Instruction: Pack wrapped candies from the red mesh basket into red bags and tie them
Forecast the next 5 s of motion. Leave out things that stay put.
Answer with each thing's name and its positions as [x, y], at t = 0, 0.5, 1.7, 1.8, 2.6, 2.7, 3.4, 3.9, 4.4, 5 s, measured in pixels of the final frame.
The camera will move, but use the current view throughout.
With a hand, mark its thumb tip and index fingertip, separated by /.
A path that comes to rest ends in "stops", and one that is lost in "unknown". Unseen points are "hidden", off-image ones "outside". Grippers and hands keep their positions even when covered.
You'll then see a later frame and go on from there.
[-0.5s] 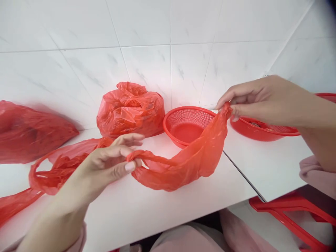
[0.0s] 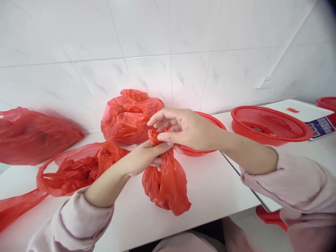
small red plastic bag of candies: [166, 180] [164, 162] [175, 175] [176, 186] [181, 189] [181, 189] [181, 194] [184, 182] [175, 186] [170, 194]
left hand: [174, 142]/[176, 153] [169, 146]/[169, 152] [136, 176]/[142, 189] [133, 185]/[138, 200] [167, 178]/[170, 169] [169, 180]/[172, 173] [171, 185]/[174, 179] [154, 182]/[164, 177] [140, 167]/[155, 170] [166, 167]/[175, 169]
right hand: [164, 138]/[153, 132] [171, 151]/[167, 147] [201, 147]/[203, 158] [204, 149]/[207, 161] [187, 165]/[189, 168] [186, 168]/[188, 171] [182, 175]/[183, 178] [200, 165]/[204, 175] [188, 169]/[188, 171] [177, 155]/[176, 153]

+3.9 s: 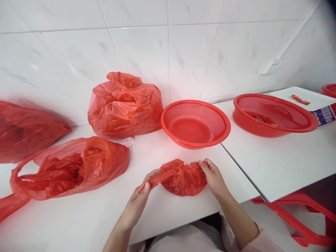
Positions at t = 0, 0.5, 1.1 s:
small red plastic bag of candies: [183, 178] [174, 187] [169, 196]
left hand: [150, 181]/[162, 173] [133, 168]/[151, 170] [164, 166]/[174, 167]
right hand: [201, 160]/[204, 169] [188, 166]/[188, 168] [176, 152]/[175, 149]

